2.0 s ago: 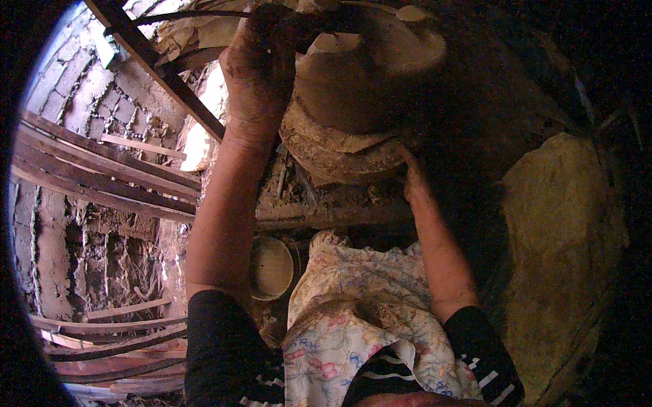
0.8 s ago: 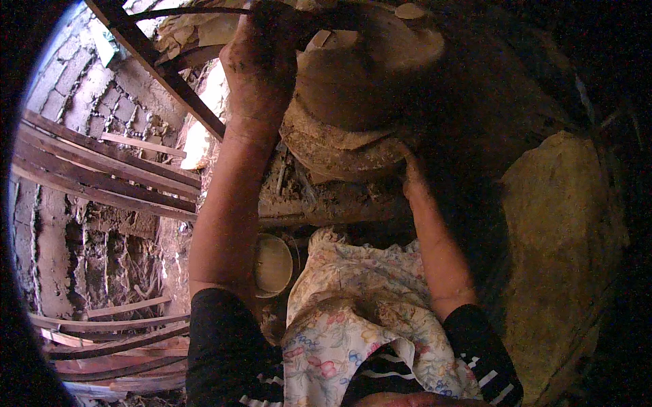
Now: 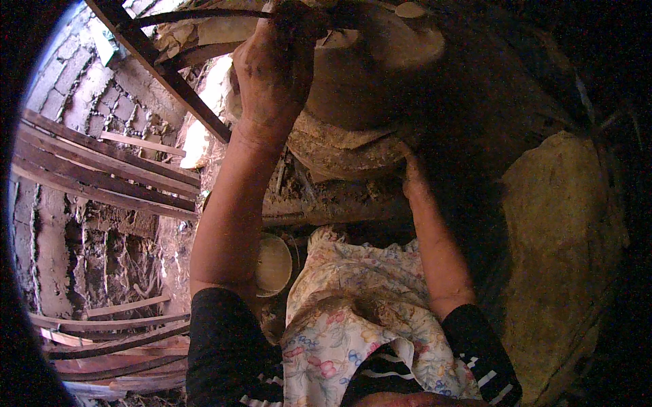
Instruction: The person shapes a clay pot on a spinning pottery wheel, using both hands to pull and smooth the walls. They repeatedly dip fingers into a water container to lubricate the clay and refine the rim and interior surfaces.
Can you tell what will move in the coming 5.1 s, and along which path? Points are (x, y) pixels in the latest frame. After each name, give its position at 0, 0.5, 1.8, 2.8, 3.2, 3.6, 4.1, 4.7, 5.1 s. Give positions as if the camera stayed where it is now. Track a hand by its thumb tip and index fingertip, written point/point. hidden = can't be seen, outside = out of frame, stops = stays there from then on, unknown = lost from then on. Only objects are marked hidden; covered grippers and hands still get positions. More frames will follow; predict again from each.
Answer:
clay pot with notched rim: (369, 61) (369, 61) (369, 61) (369, 61) (369, 61) (351, 89) (350, 87) (355, 77) (355, 77)
round clay-covered wheel plate: (346, 151) (346, 151) (346, 151) (346, 151) (346, 151) (348, 143) (355, 138) stops
thin dark cutting tool: (239, 13) (218, 20) hidden (184, 157) (256, 266) hidden hidden hidden hidden
left hand: (284, 31)/(296, 19) (256, 33)/(261, 21) (252, 28)/(251, 8) (229, 175)/(231, 169) (271, 270)/(267, 268) (282, 232)/(276, 226) (351, 145)/(337, 105) (348, 145)/(339, 104) (353, 145)/(343, 105)
right hand: (403, 144)/(401, 139) (400, 146)/(402, 139) (401, 146)/(401, 140) (403, 135)/(395, 132) (402, 134)/(400, 130) (392, 124)/(417, 102) (371, 131)/(401, 103) (377, 136)/(400, 117) (379, 136)/(401, 114)

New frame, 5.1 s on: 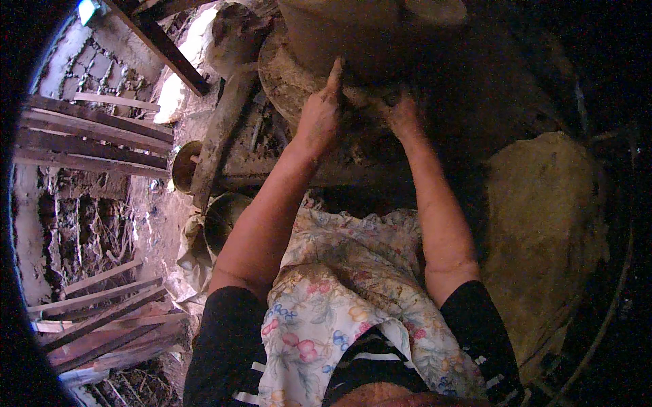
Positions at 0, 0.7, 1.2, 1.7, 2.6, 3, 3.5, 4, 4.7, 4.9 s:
clay pot with notched rim: (367, 36) (365, 24) (350, 22) (347, 27) (350, 38) (350, 38) (346, 33) (361, 28) (361, 33) (360, 36)
left hand: (341, 103)/(335, 60) (335, 110)/(328, 107) (308, 94)/(302, 75) (318, 101)/(310, 66) (324, 114)/(315, 68) (338, 84)/(338, 77) (326, 112)/(324, 106) (331, 117)/(330, 110) (357, 116)/(358, 82) (351, 121)/(354, 83)
right hand: (369, 98)/(396, 78) (367, 88)/(392, 73) (358, 90)/(383, 79) (352, 92)/(387, 81) (361, 100)/(378, 83) (364, 95)/(383, 81) (348, 118)/(367, 93) (383, 85)/(396, 74) (381, 93)/(399, 86) (384, 97)/(401, 88)

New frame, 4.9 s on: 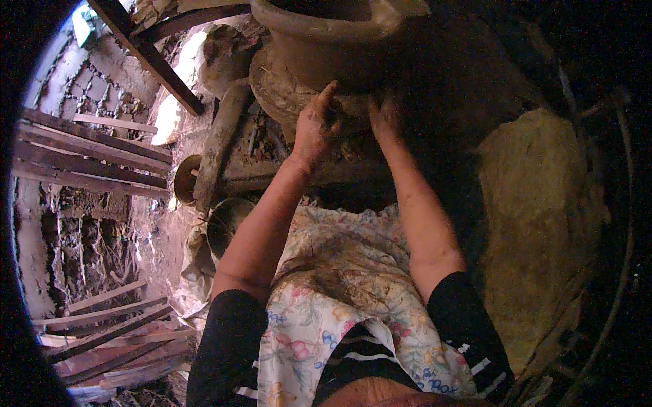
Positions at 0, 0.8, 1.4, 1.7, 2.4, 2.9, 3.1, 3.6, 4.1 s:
clay pot with notched rim: (336, 41) (336, 44) (357, 29) (357, 29) (357, 29) (357, 29) (357, 29) (356, 41) (372, 43)
round clay-covered wheel plate: (321, 100) (321, 103) (344, 103) (344, 103) (344, 103) (344, 103) (344, 103) (355, 120) (383, 122)
left hand: (336, 120)/(335, 84) (342, 124)/(326, 81) (348, 116)/(335, 80) (366, 97)/(368, 85) (336, 93)/(326, 84) (325, 101)/(320, 89) (330, 99)/(325, 81) (323, 95)/(315, 82) (307, 112)/(285, 106)
right hand: (366, 97)/(383, 88) (347, 110)/(374, 93) (351, 113)/(383, 95) (355, 108)/(380, 89) (354, 124)/(374, 97) (343, 136)/(376, 101) (347, 134)/(377, 101) (345, 137)/(366, 105) (409, 118)/(411, 113)

